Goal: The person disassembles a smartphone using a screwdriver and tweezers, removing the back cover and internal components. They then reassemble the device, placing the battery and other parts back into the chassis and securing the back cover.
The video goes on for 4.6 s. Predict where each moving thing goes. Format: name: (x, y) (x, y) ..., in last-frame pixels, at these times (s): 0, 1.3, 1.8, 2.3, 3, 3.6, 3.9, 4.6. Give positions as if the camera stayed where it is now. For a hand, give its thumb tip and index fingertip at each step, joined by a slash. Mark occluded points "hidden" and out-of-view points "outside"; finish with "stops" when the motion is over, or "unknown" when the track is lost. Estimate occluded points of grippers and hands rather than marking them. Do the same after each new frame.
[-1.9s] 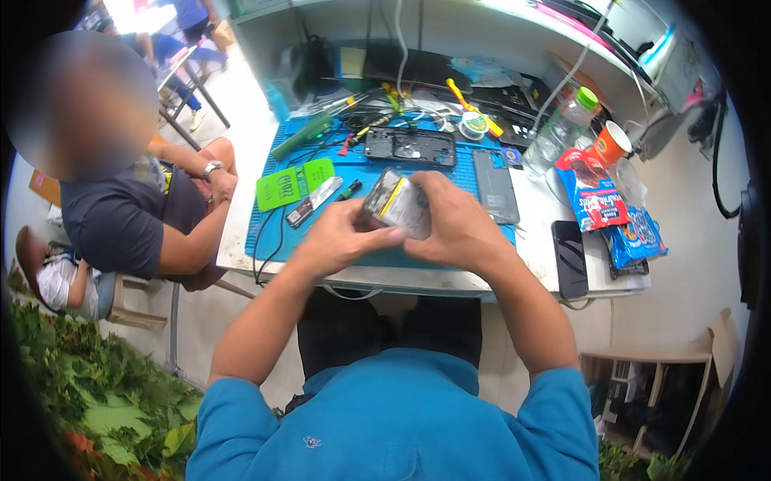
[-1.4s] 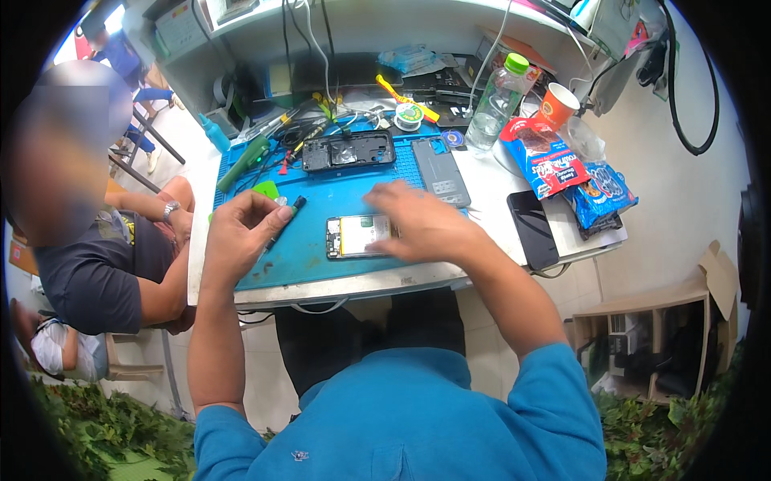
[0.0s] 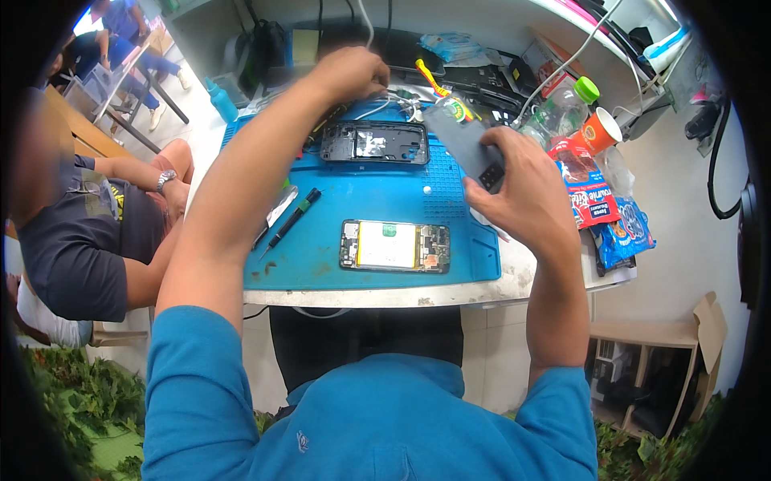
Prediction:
gray phone back cover: (467, 146) (376, 139) stops
black and green screwdriver: (292, 221) (288, 208) (291, 232) (288, 221) (313, 215) (333, 236) (335, 237) (347, 246)
left hand: (381, 96)/(381, 87) (298, 208)/(296, 184) (317, 226)/(291, 159) (319, 215)/(277, 152) (344, 215)/(299, 146) (351, 235)/(335, 175) (350, 236)/(346, 186) (356, 231)/(370, 194)
right hand: (473, 181)/(489, 148) (428, 243)/(427, 216) (389, 266)/(383, 234) (381, 265)/(372, 237) (381, 268)/(375, 253) stops

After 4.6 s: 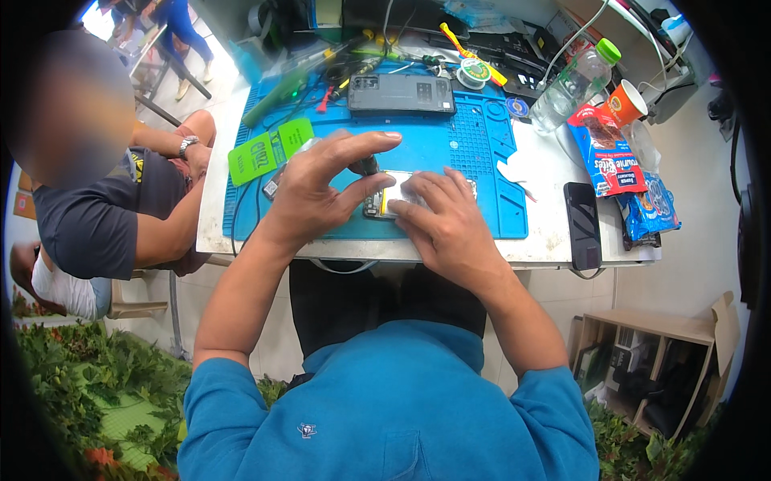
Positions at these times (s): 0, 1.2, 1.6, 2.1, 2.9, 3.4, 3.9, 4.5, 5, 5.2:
black and green screwdriver: (366, 167) (363, 169) (328, 155) (306, 156) (326, 159) (331, 147) hidden hidden (321, 157) (321, 157)
left hand: (379, 179)/(393, 138) (378, 189)/(398, 137) (361, 171)/(325, 111) (336, 161)/(287, 115) (336, 173)/(328, 118) (336, 161)/(333, 123) (340, 157)/(346, 140) (320, 151)/(337, 131) (431, 211)/(467, 171) (439, 211)/(484, 187)
right hand: (407, 222)/(397, 206) (407, 218)/(403, 203) (400, 212)/(400, 185) (398, 164)/(409, 162) (409, 188)/(409, 152) (387, 219)/(384, 171) (391, 221)/(384, 166) (481, 210)/(480, 198) (468, 227)/(477, 223) (457, 240)/(465, 238)

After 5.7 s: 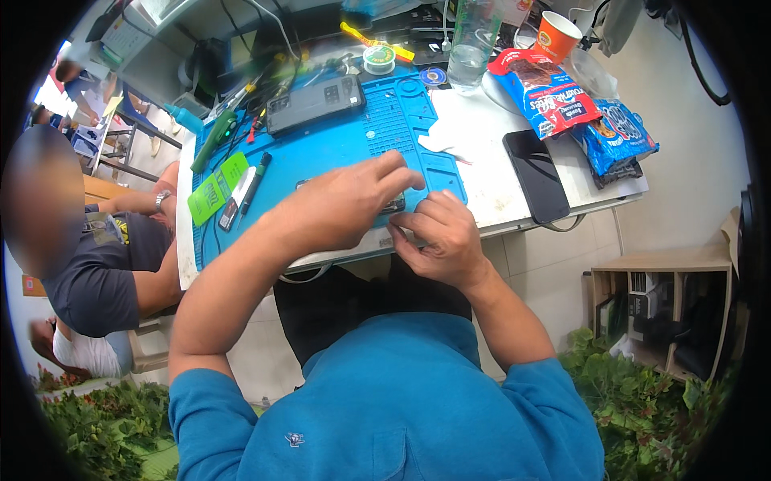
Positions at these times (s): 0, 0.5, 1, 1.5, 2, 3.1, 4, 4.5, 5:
opened smartphone chassis with battery: (354, 200) (353, 202) (336, 197) (330, 199) (336, 197) (326, 185) (328, 189) (333, 191) (336, 192)
left hand: (377, 204)/(413, 187) (371, 203)/(402, 183) (353, 270)/(360, 198) (296, 223)/(295, 209) (288, 209)/(288, 198) (299, 195)/(291, 189) (309, 195)/(297, 181) (312, 203)/(306, 180) (310, 201)/(306, 179)
right hand: (396, 228)/(400, 226) (396, 228)/(401, 227) (385, 281)/(391, 283) (350, 212)/(339, 184) (343, 221)/(325, 176) (322, 211)/(334, 177) (322, 211)/(339, 181) stops

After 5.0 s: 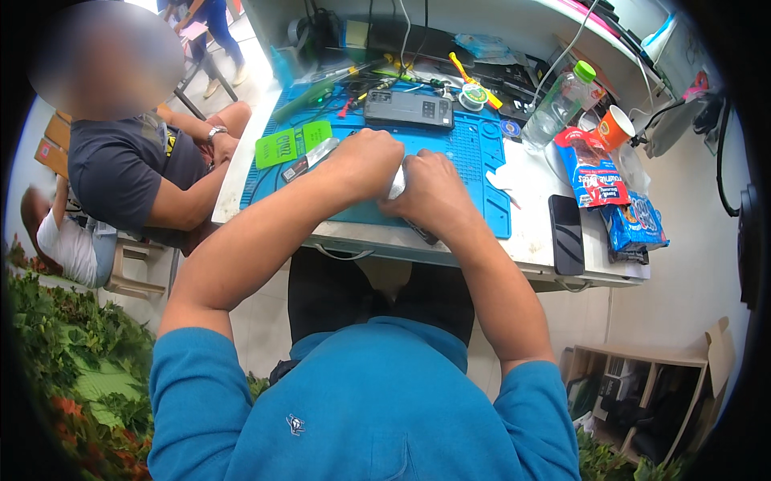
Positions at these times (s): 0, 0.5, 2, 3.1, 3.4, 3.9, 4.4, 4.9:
left hand: (374, 189)/(377, 169) (350, 163)/(347, 162) (355, 180)/(366, 177) (348, 172)/(358, 166) (336, 161)/(346, 153) (279, 119)/(286, 108) (336, 151)/(344, 141) (284, 133)/(290, 121)
right hand: (386, 203)/(410, 181) (397, 206)/(404, 172) (406, 209)/(395, 166) (403, 212)/(395, 168) (404, 211)/(395, 161) (409, 211)/(393, 170) stops

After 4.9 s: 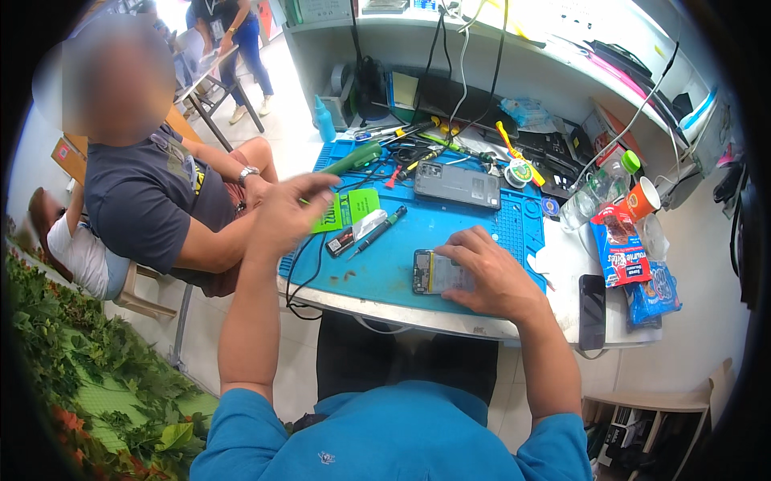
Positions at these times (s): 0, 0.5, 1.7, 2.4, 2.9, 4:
left hand: (331, 200)/(337, 186) (387, 230)/(384, 216) (416, 146)/(423, 145) (374, 159)/(374, 139) (364, 167)/(376, 138) (362, 164)/(368, 141)

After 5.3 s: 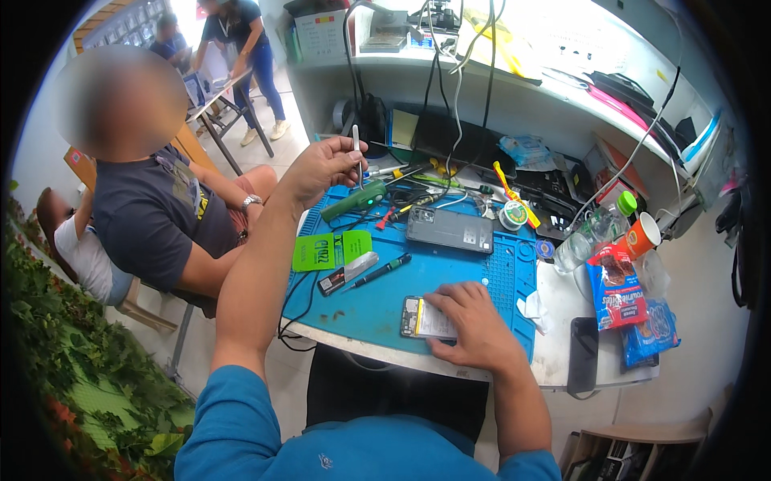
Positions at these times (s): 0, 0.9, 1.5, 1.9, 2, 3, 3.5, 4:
metal tweezers: (358, 154) (400, 239) (381, 274) (382, 279) (383, 282) (386, 307) (384, 316) (389, 302)
left hand: (360, 152)/(365, 150) (378, 256)/(382, 253) (361, 282)/(375, 271) (384, 286)/(385, 272) (385, 288)/(385, 277) (394, 309)/(400, 293) stops

